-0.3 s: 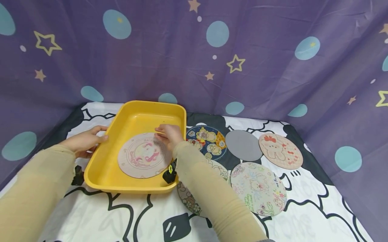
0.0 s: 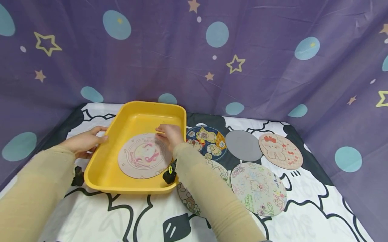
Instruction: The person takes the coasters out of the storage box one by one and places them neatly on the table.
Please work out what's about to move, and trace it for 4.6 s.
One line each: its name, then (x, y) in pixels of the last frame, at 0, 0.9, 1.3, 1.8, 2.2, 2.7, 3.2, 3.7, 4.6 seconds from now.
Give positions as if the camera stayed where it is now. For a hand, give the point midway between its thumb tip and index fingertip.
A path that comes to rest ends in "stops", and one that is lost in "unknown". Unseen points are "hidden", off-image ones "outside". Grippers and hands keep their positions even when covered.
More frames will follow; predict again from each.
round pink cartoon coaster: (145, 156) (145, 155) (144, 158) (143, 158) (141, 159) (139, 159) (139, 158) (137, 152) (138, 131)
right hand: (155, 125) (156, 130) (157, 135) (156, 138) (151, 141) (141, 146) (141, 144) (141, 140) (147, 125)

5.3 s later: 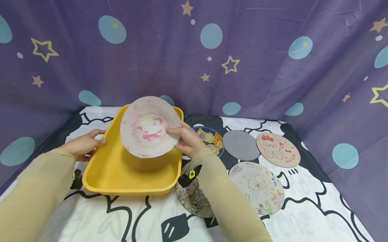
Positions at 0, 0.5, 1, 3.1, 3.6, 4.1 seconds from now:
round pink cartoon coaster: (150, 127) (163, 127) (177, 129) (215, 143) (224, 147) (236, 151)
right hand: (161, 123) (176, 125) (189, 129) (230, 143) (238, 147) (249, 151)

